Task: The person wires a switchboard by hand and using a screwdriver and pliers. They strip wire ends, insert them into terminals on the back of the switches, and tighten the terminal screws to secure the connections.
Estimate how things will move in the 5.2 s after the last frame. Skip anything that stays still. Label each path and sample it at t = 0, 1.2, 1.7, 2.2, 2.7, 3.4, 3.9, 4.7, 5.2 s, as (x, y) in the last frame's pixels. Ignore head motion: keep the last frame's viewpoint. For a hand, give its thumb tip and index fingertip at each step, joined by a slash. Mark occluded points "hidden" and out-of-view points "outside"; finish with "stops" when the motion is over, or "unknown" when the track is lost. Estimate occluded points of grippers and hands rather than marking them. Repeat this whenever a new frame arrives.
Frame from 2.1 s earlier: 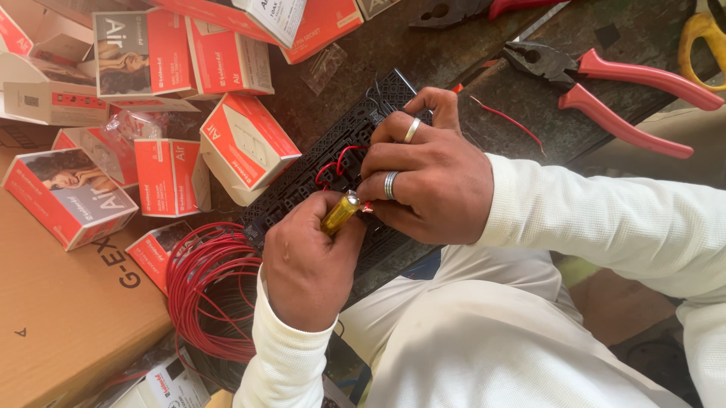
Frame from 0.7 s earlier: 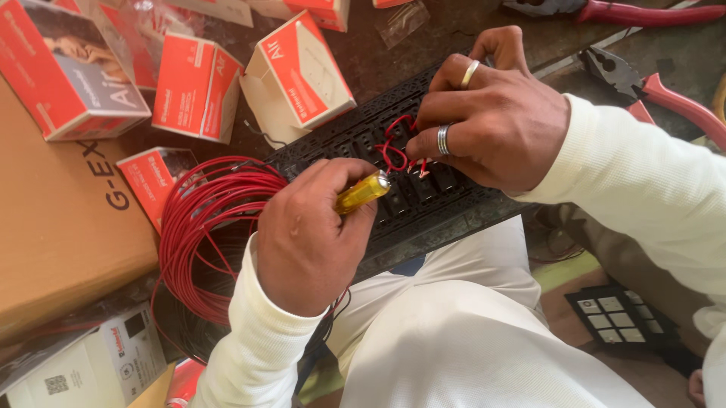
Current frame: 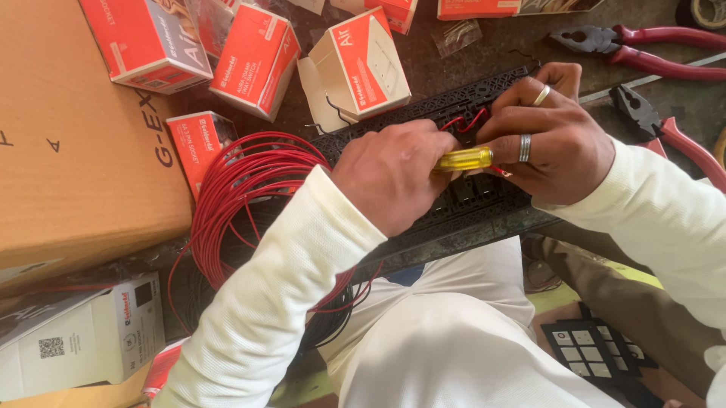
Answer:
yellow-handled screwdriver: (458, 161) (468, 183) (474, 185) (475, 192) (479, 152) (482, 150) (488, 151) (479, 145) (476, 147)
short red jumper wire: (495, 170) (494, 159) (496, 156) (504, 161) (513, 165) (522, 143) stops
left hand: (450, 174)/(448, 159) (467, 198)/(449, 184) (463, 198)/(451, 193) (460, 207)/(454, 189) (478, 185)/(461, 162) (472, 171)/(462, 157) (466, 164)/(455, 146) (460, 166)/(451, 150) (463, 169)/(455, 150)
right hand: (488, 168)/(487, 161) (490, 173)/(480, 160) (494, 172)/(477, 161) (501, 150)/(481, 157) (490, 168)/(491, 154) (501, 164)/(504, 142) (511, 160)/(496, 149) (491, 159)/(501, 132) (506, 147)/(511, 134)

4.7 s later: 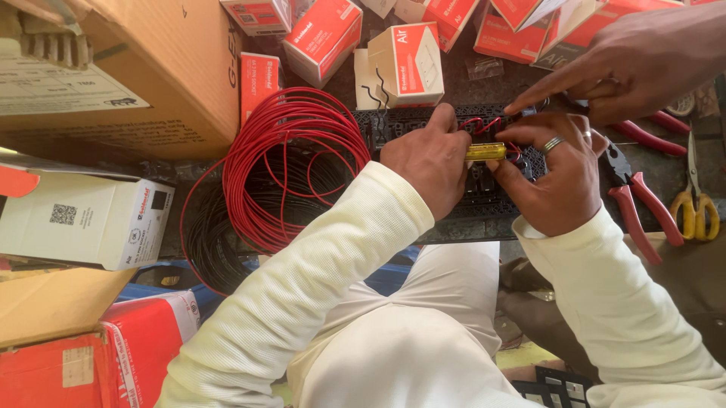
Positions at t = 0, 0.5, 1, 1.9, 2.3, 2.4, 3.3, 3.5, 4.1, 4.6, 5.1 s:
yellow-handled screwdriver: (482, 152) (480, 153) (478, 152) (472, 132) (541, 295) (529, 278) (548, 208) (543, 205) (544, 219) (546, 217) (554, 199)
short red jumper wire: (512, 148) (514, 156) hidden hidden (484, 161) (484, 161) (484, 161) (478, 160) (489, 189) (498, 173) (479, 168)
left hand: (464, 166)/(459, 154) (466, 168)/(462, 155) (473, 165)/(463, 154) (495, 147)/(462, 129) (543, 310)/(572, 279) (527, 295)/(554, 259) (473, 167)/(494, 149) (452, 147)/(473, 147) (476, 179)/(465, 175) (478, 181)/(466, 170) (464, 170)/(466, 162)
right hand: (490, 162)/(502, 141) (503, 160)/(508, 150) (493, 177)/(495, 145) (495, 171)/(497, 145) (475, 298)/(469, 275) (482, 286)/(471, 264) (528, 222)/(527, 216) (524, 219)/(524, 215) (522, 221)/(527, 220) (523, 219)/(527, 219) (531, 209)/(534, 207)

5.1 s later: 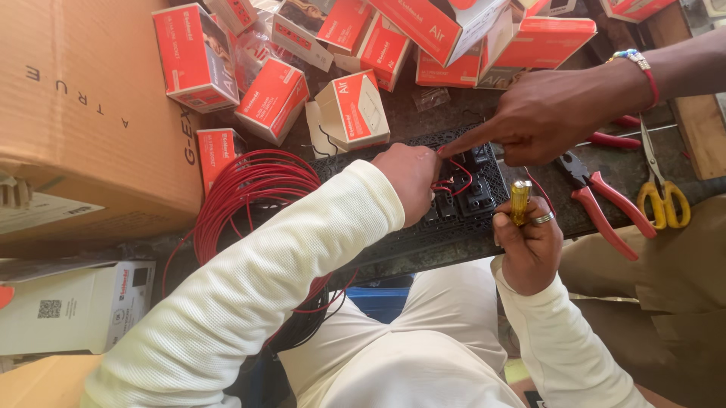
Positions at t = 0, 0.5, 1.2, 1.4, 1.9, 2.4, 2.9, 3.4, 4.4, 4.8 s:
yellow-handled screwdriver: (520, 203) (483, 185) (460, 180) (461, 181) (464, 180) (476, 173) (475, 173) stops
short red jumper wire: (441, 187) (443, 183) hidden hidden hidden (459, 180) (457, 177) stops
left hand: (424, 195)/(426, 186) (428, 191)/(419, 181) (432, 191)/(420, 177) (436, 196)/(427, 186) (438, 195)/(433, 193) (435, 190)/(435, 176) stops
right hand: (499, 217)/(502, 214) (471, 194)/(474, 180) (451, 194)/(451, 178) (454, 194)/(448, 180) (454, 194)/(450, 179) (460, 194)/(460, 175) (463, 188)/(462, 176) stops

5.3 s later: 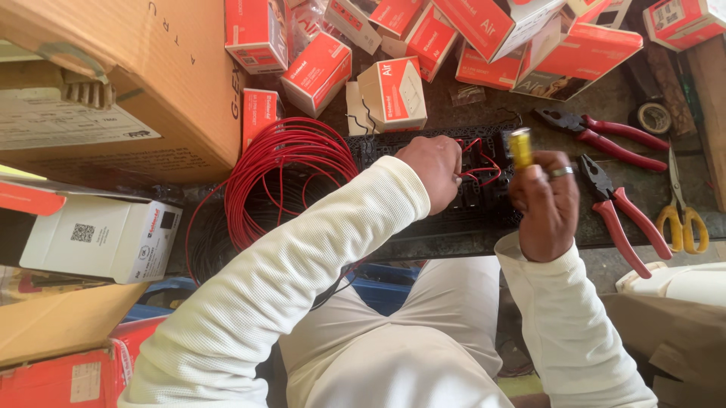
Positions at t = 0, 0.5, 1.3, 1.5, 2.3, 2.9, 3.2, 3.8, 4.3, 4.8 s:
yellow-handled screwdriver: (522, 153) (566, 164) (542, 168) (526, 167) (499, 154) (497, 162) (493, 164) (497, 157) (489, 164) (483, 166)
left hand: (455, 182)/(450, 177) (450, 184)/(447, 171) (453, 181)/(451, 174) (454, 183)/(454, 177) (456, 180)/(454, 171) (453, 181)/(452, 174) (453, 178)/(452, 170) (451, 175)/(451, 166) (451, 176)/(449, 165) (451, 175)/(447, 160)
right hand: (535, 170)/(528, 166) (573, 180)/(563, 174) (523, 180)/(567, 144) (507, 179)/(552, 140) (509, 149)/(518, 106) (495, 151)/(515, 140) (508, 177)/(503, 141) (524, 162)/(507, 135) (520, 171)/(510, 137) (522, 165)/(495, 152)

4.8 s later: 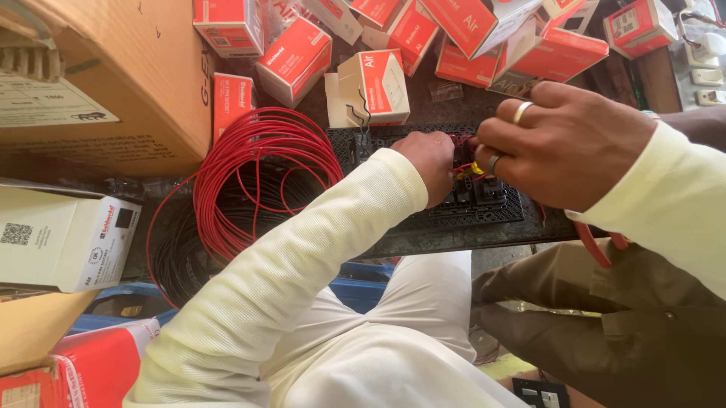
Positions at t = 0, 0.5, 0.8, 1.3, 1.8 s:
yellow-handled screwdriver: (478, 168) (481, 172) (472, 173) (466, 176) (462, 175)
right hand: (515, 168)/(489, 154) (519, 178)/(486, 159) (518, 166)/(519, 146) (495, 167)/(506, 158) (513, 175)/(508, 164)

